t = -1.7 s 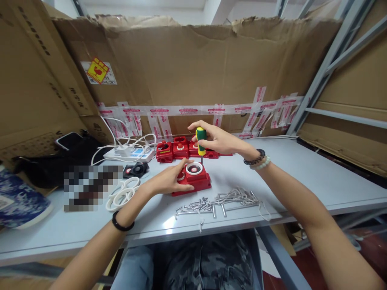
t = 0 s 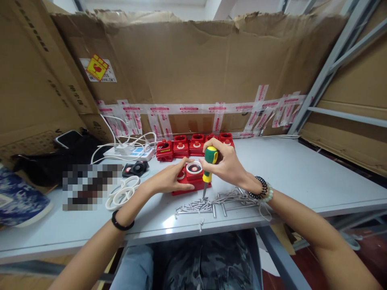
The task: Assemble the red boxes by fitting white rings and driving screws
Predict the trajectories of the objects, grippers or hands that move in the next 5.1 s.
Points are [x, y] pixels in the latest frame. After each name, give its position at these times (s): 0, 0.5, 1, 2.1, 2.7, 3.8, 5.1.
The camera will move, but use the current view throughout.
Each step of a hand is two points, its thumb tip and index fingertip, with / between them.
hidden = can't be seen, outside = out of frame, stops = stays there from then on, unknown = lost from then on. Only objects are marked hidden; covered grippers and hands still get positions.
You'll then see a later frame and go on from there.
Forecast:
green and yellow screwdriver: [209, 167] [210, 166] [221, 152] [226, 143] [228, 146] [227, 148] [224, 152]
small silver screw: hidden hidden [207, 192] [208, 173] stops
right hand: [200, 163]/[206, 156] [203, 161]/[207, 155] [215, 145]/[221, 139] [221, 134]/[228, 133] [226, 136]/[233, 135] [222, 141]/[230, 138] [219, 145]/[226, 143]

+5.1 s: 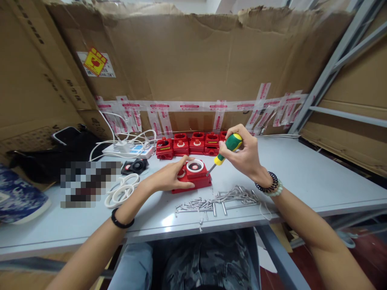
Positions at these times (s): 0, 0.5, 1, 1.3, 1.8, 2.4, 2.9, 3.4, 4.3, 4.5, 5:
green and yellow screwdriver: [226, 151] [221, 148] [208, 147] [209, 148] [207, 147] [208, 148] [209, 149] [208, 147] [211, 149] stops
right hand: [221, 143]/[228, 141] [214, 141]/[219, 136] [202, 140]/[200, 129] [199, 144]/[198, 133] [200, 145]/[199, 129] [201, 148]/[198, 130] [199, 148]/[200, 132] [199, 147]/[204, 131] [211, 155]/[202, 136] [201, 148]/[207, 135] [211, 153]/[205, 137]

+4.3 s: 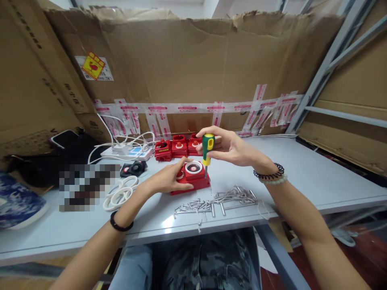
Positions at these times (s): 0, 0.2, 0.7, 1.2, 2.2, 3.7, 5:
green and yellow screwdriver: [207, 150] [207, 149] [210, 150] [214, 146] [205, 174] [184, 143] [188, 140]
left hand: [194, 188]/[193, 162] [194, 187]/[193, 162] [194, 188]/[193, 162] [194, 187]/[193, 163] [194, 187]/[192, 163] [177, 189]/[175, 173] [172, 165]/[171, 165]
right hand: [207, 156]/[199, 138] [198, 149]/[204, 137] [208, 154]/[201, 139] [207, 140]/[214, 133] [195, 170]/[199, 161] [178, 135]/[187, 132] [182, 130]/[191, 128]

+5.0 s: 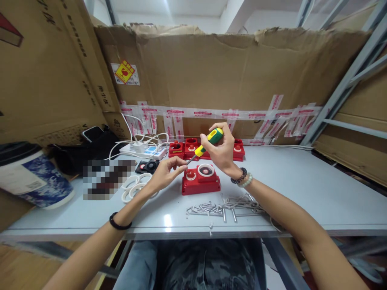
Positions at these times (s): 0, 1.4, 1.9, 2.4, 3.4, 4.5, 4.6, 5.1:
green and yellow screwdriver: [207, 144] [234, 162] [235, 163] [236, 162] [225, 163] [226, 163] [227, 162] [217, 143]
red box with white ring: [201, 180] [205, 171] [208, 169] [209, 169] [209, 177] [210, 177] [212, 177] [215, 179]
left hand: [187, 167]/[185, 166] [188, 166]/[190, 167] [192, 163]/[192, 167] [188, 169]/[197, 167] [197, 163]/[193, 161] [200, 181]/[201, 167] [202, 183]/[202, 171] [206, 185]/[204, 172]
right hand: [202, 135]/[211, 133] [218, 174]/[211, 158] [220, 172]/[212, 156] [220, 172]/[213, 156] [216, 180]/[209, 163] [219, 179]/[210, 162] [220, 176]/[212, 158] [218, 114]/[222, 127]

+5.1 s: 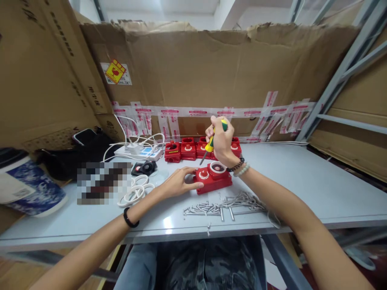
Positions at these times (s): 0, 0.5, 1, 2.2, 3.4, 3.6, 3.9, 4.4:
green and yellow screwdriver: [213, 141] [207, 144] [207, 144] [195, 144] stops
right hand: [213, 112]/[218, 125] [204, 122]/[208, 132] [203, 124]/[208, 133] [187, 135]/[188, 132] [189, 134]/[192, 134] [188, 138]/[187, 137] stops

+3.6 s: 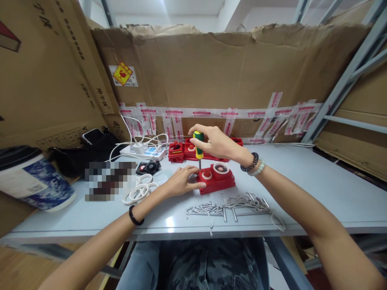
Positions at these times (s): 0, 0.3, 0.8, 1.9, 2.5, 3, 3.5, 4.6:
right hand: [192, 139]/[191, 138] [192, 139]/[190, 135] [191, 140]/[191, 135] [195, 143]/[191, 137] [195, 136]/[202, 137] [190, 138]/[195, 134] stops

